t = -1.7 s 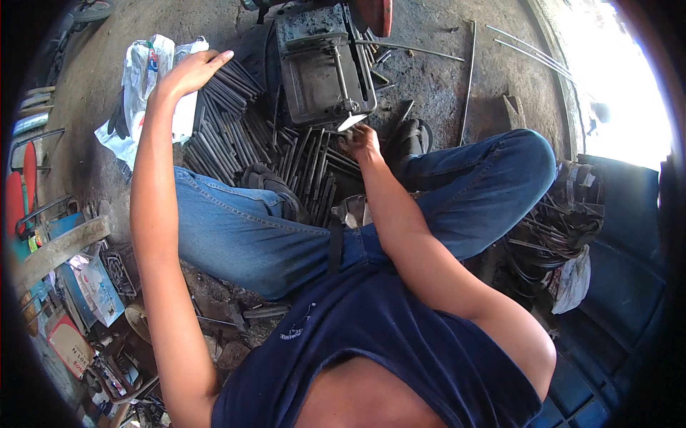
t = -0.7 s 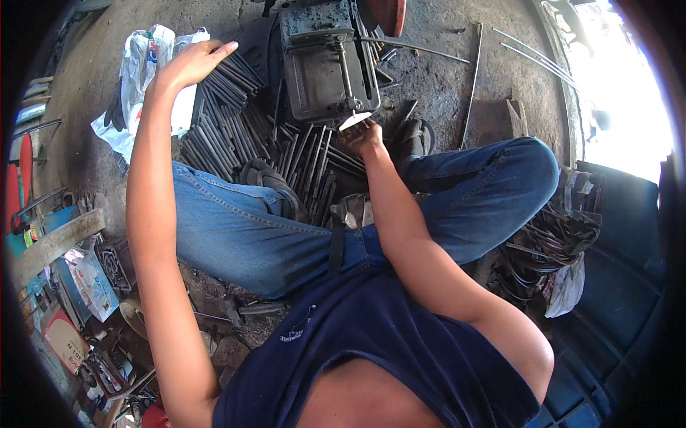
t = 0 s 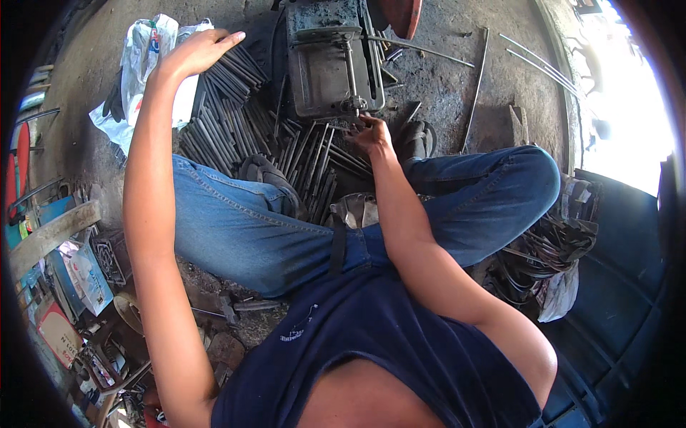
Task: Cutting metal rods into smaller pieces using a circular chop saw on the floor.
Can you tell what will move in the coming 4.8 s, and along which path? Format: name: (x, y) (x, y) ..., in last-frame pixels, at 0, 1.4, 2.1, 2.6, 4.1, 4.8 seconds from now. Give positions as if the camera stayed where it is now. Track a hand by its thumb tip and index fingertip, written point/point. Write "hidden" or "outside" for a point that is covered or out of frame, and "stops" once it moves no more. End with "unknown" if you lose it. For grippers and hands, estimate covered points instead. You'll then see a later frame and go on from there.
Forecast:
vise screw with metal T-handle: (359, 121) (328, 97) stops
left hand: (241, 37)/(224, 37) (238, 42)/(221, 44) (232, 44)/(214, 46) (235, 51)/(216, 51) (238, 53)/(217, 53) (241, 54)/(221, 55)
right hand: (364, 112)/(358, 114) (302, 73)/(310, 65) (322, 49)/(324, 48) (321, 55)/(321, 50) (313, 65)/(317, 57) (322, 52)/(325, 49)

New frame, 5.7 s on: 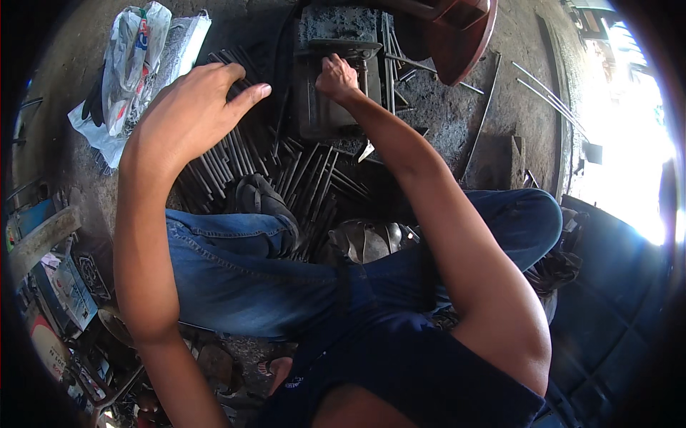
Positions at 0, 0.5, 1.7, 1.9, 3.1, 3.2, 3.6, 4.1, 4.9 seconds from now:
left hand: (261, 87)/(231, 74) (261, 86)/(231, 73) (262, 91)/(231, 80) (257, 92)/(228, 81) (266, 103)/(232, 87) (265, 103)/(232, 88) (264, 102)/(234, 85) (268, 101)/(239, 85) (272, 99)/(241, 86)
right hand: (321, 75)/(325, 66) (314, 82)/(320, 75) (327, 71)/(328, 64) (330, 66)/(329, 64) (329, 79)/(332, 69) (327, 79)/(331, 68) (318, 81)/(328, 67) (334, 88)/(340, 82) (365, 107)/(373, 110)

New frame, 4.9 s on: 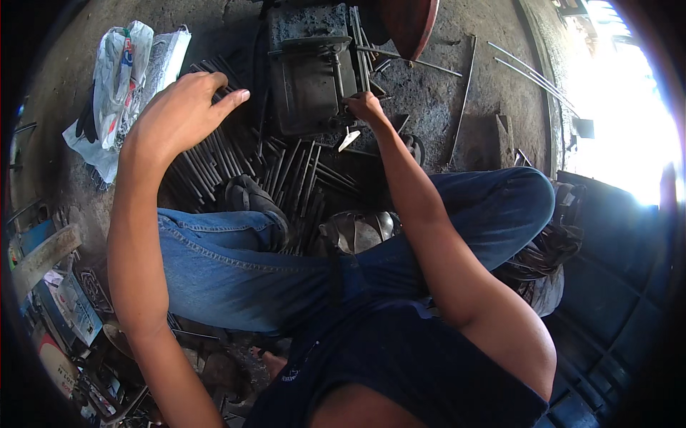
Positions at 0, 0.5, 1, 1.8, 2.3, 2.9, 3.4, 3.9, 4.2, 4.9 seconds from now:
short dark metal rod: hidden hidden hidden (301, 53) (301, 53) (301, 53) (297, 55) (274, 63) (281, 77) (258, 99)
left hand: (241, 92)/(215, 86) (247, 91)/(220, 82) (240, 90)/(216, 83) (237, 94)/(212, 87) (237, 98)/(213, 90) (240, 104)/(215, 93) (235, 101)/(211, 93) (232, 101)/(209, 92) (224, 92)/(202, 90) (146, 35)/(170, 39)
right hand: (344, 100)/(352, 103) (338, 94)/(343, 89) (314, 68)/(319, 58) (297, 82)/(300, 72) (297, 73)/(303, 63) (299, 79)/(304, 71) (299, 61)/(298, 59) (281, 72)/(280, 66) (285, 86)/(284, 84) (266, 105)/(258, 88)

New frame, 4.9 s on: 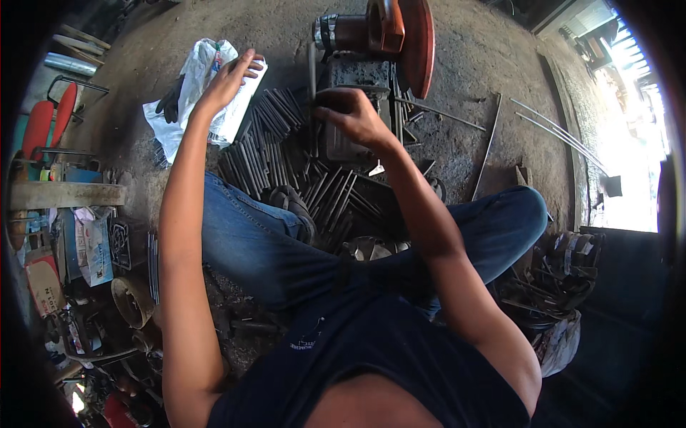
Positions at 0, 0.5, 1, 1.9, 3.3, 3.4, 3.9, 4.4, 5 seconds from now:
short dark metal rod: (313, 98) (426, 40) (482, 9) outside outside outside (401, 7) (412, 9) (337, 92)
left hand: (250, 50)/(260, 60) (213, 16)/(268, 5) outside unknown
right hand: (317, 111)/(314, 103) (417, 49)/(412, 35) (484, 13)/(478, 4) outside/(468, 2) outside/(418, 6) (396, 5)/(408, 11) (388, 20)/(396, 21) (410, 3)/(404, 15) (326, 95)/(340, 97)

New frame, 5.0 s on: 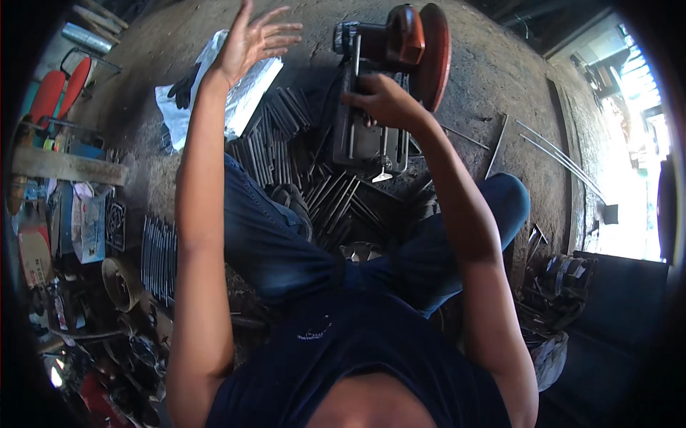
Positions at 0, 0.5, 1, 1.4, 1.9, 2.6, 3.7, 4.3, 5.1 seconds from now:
short dark metal rod: (354, 96) (312, 127) (294, 113) (290, 119) (290, 103) hidden hidden hidden hidden
long dark metal rod: (449, 129) (449, 129) (449, 129) (449, 129) (449, 129) (449, 129) (456, 152) (438, 127) (438, 121)
left hand: (245, 4)/(294, 9) (233, 50)/(234, 40) (235, 44)/(222, 88) (233, 43)/(222, 87) (239, 40)/(220, 59) (307, 95)/(290, 80) (326, 143)/(317, 126) (327, 148)/(318, 130) (324, 152)/(314, 136)
right hand: (343, 98)/(356, 102) (303, 129)/(316, 123) (285, 115)/(286, 111) (282, 115)/(283, 110) (288, 115)/(294, 107) (446, 145)/(445, 146) (449, 152)/(457, 157) (436, 131)/(446, 136) (434, 122)/(442, 124)

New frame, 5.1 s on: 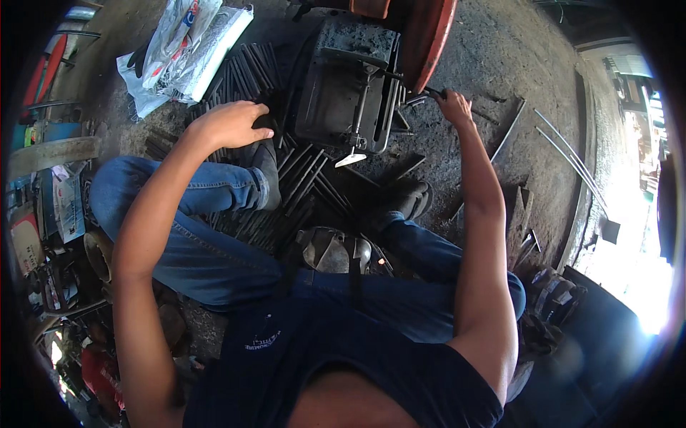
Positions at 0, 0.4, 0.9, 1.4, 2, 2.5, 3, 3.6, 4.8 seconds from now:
long dark metal rod: (437, 93) (428, 90) (424, 89) (418, 87) stops
left hand: (268, 133)/(262, 110) (271, 139)/(263, 121) (355, 173)/(341, 185) (351, 158)/(337, 169) (344, 156)/(347, 165) (351, 160)/(338, 166) (353, 163)/(345, 165) (343, 158)/(346, 162) (339, 160)/(343, 168)
right hand: (433, 93)/(443, 96) (412, 86)/(421, 85) (402, 81)/(411, 81) (403, 82)/(404, 77) (403, 82)/(399, 78) (406, 81)/(399, 77) (404, 81)/(401, 78) (403, 79)/(398, 75) (403, 80)/(397, 74)

